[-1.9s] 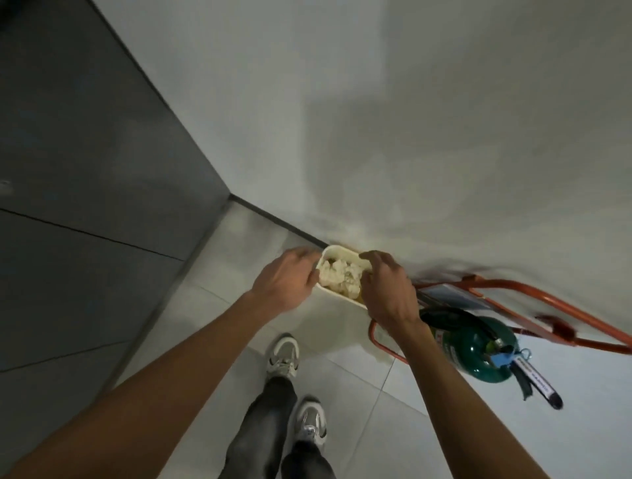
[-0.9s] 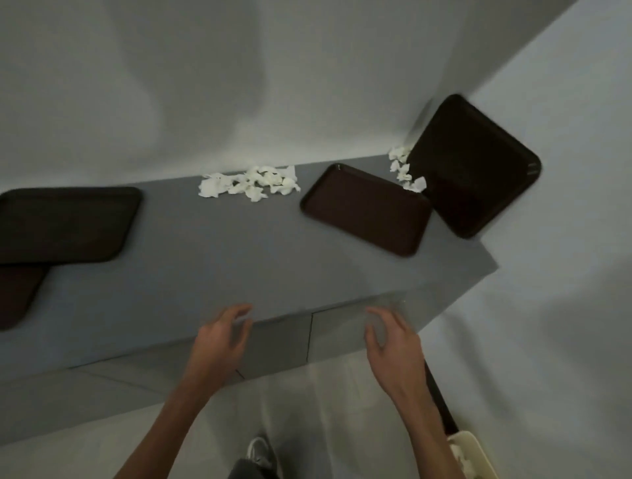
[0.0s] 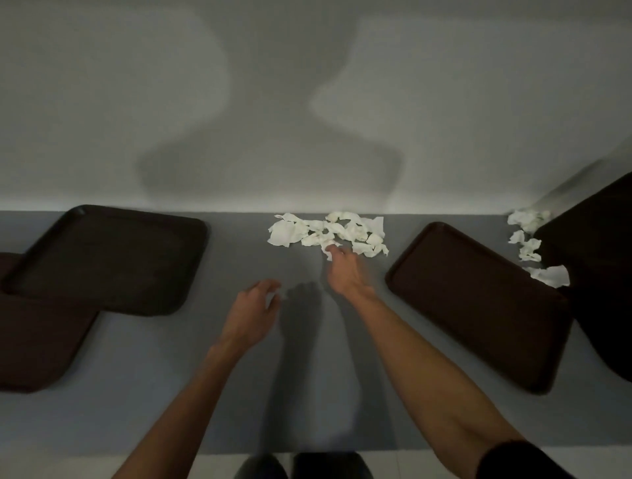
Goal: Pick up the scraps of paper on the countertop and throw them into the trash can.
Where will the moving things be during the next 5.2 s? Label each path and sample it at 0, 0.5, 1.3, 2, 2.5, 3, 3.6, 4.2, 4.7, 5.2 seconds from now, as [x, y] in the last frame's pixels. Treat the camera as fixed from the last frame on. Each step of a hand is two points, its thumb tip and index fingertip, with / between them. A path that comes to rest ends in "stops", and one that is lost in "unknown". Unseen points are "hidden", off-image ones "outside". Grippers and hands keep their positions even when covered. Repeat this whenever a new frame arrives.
small white paper scrap: [329, 248] [335, 296] [349, 328] [409, 399] outside outside outside hidden hidden hidden
twisted white paper strip: [314, 239] [314, 239] [296, 287] [327, 364] outside outside outside hidden hidden hidden
left hand: [275, 297]/[279, 288] [280, 251]/[282, 246] [292, 312]/[309, 298] [321, 355]/[324, 353] outside outside outside outside outside outside
right hand: [335, 267]/[328, 251] [345, 305]/[338, 289] [349, 340]/[346, 334] [410, 416]/[414, 410] outside outside outside outside outside outside

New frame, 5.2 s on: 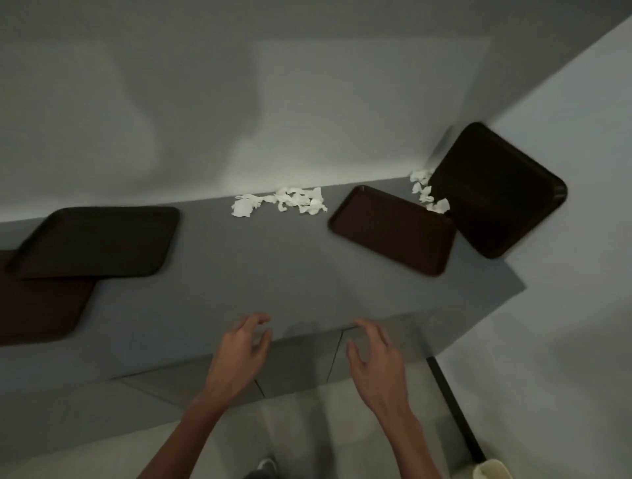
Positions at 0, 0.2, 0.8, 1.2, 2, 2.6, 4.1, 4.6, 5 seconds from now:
broad white paper scrap: [242, 208] [242, 208] [242, 208] [242, 205] [237, 256] [257, 279] outside outside hidden
crumpled white paper scrap: [253, 200] [253, 200] [253, 200] [253, 200] [264, 222] [311, 281] outside outside hidden
left hand: [268, 334]/[270, 321] [227, 316]/[228, 308] [237, 226]/[236, 220] [246, 220]/[248, 214] [236, 260]/[236, 258] [252, 281]/[256, 277] outside outside [515, 453]/[522, 438]
right hand: [351, 342]/[353, 324] [305, 315]/[306, 301] [287, 251]/[283, 242] [289, 235]/[286, 228] [266, 223]/[258, 222] [308, 279]/[303, 278] outside outside outside

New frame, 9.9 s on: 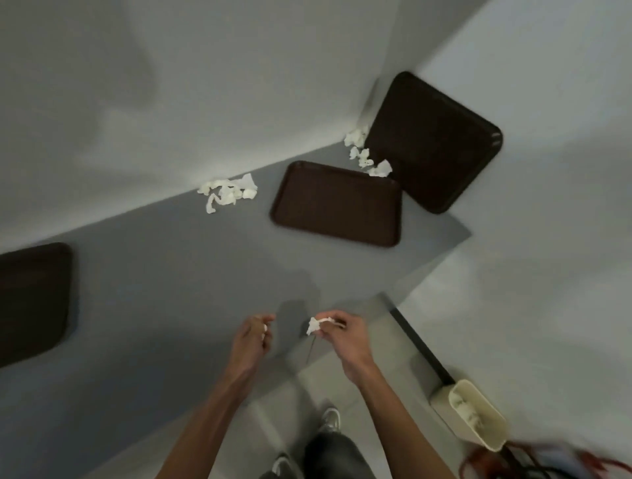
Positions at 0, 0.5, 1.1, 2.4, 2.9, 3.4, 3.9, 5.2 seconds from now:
long crumpled white paper scrap: [266, 330] [444, 374] [512, 409] hidden hidden hidden hidden hidden
flat white paper strip: [317, 324] [521, 416] [539, 434] hidden hidden hidden hidden hidden
curled white paper scraps: [221, 197] [221, 197] [221, 197] [221, 197] [221, 197] [221, 197] [221, 197] [217, 222]
folded white paper scrap: [246, 185] [246, 185] [246, 185] [246, 185] [246, 185] [246, 185] [246, 185] [232, 190]
left hand: [259, 327]/[273, 323] [451, 379]/[445, 372] [520, 416]/[514, 410] [529, 367]/[525, 337] [333, 330]/[320, 295] [224, 280]/[215, 257] [231, 214]/[225, 203] [221, 228]/[216, 222]
right hand: [321, 331]/[315, 324] [524, 424]/[526, 417] [538, 432]/[536, 428] [585, 361]/[581, 343] [430, 292]/[427, 271] [289, 244]/[284, 226] [272, 182]/[267, 174] [248, 194]/[246, 196]

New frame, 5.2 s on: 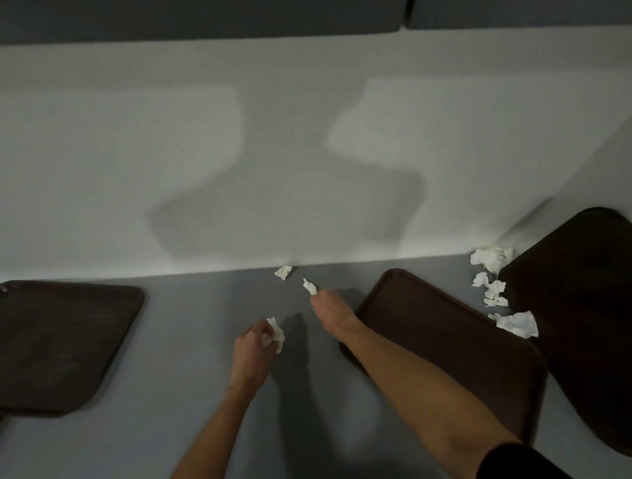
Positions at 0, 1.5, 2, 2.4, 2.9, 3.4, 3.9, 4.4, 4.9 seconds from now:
curled white paper scraps: [275, 335] outside outside outside hidden hidden hidden hidden hidden
folded white paper scrap: [310, 287] hidden outside outside hidden hidden hidden hidden hidden
small white paper wad: [283, 273] [283, 273] [283, 273] [283, 273] [283, 273] [283, 273] [283, 273] [289, 278] [337, 303]
left hand: [274, 347]/[271, 341] outside outside outside outside outside [293, 334]/[288, 313] [282, 289]/[285, 280] [338, 307]/[343, 303]
right hand: [324, 304]/[321, 303] outside outside outside outside outside [408, 430]/[410, 405] [454, 372]/[456, 355] [506, 328]/[501, 318]

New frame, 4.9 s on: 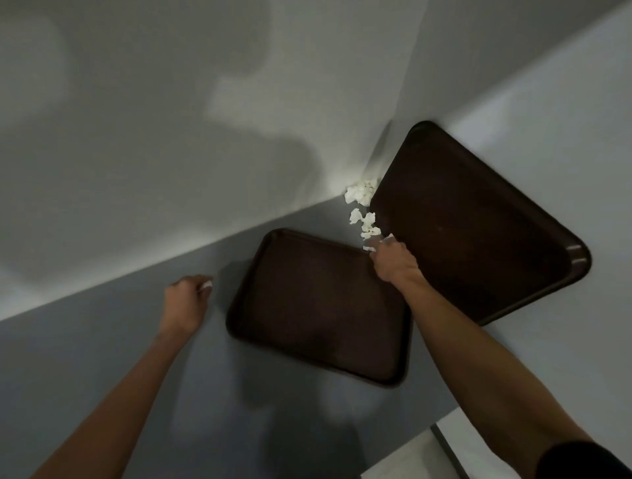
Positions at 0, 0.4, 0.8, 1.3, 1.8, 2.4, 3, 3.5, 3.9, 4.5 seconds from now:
small white paper wad: [206, 284] [271, 285] [347, 331] outside outside outside hidden hidden hidden hidden
wide white tissue scrap: [383, 242] [377, 243] [435, 315] outside outside outside hidden hidden hidden hidden
left hand: [206, 289]/[211, 283] [273, 289]/[274, 277] [348, 337]/[349, 325] outside outside outside outside outside [340, 384]/[351, 372] [375, 239]/[375, 211]
right hand: [372, 253]/[369, 245] [383, 246]/[377, 244] [440, 323]/[435, 314] outside outside outside outside outside [446, 409]/[446, 383] [417, 264]/[416, 251]

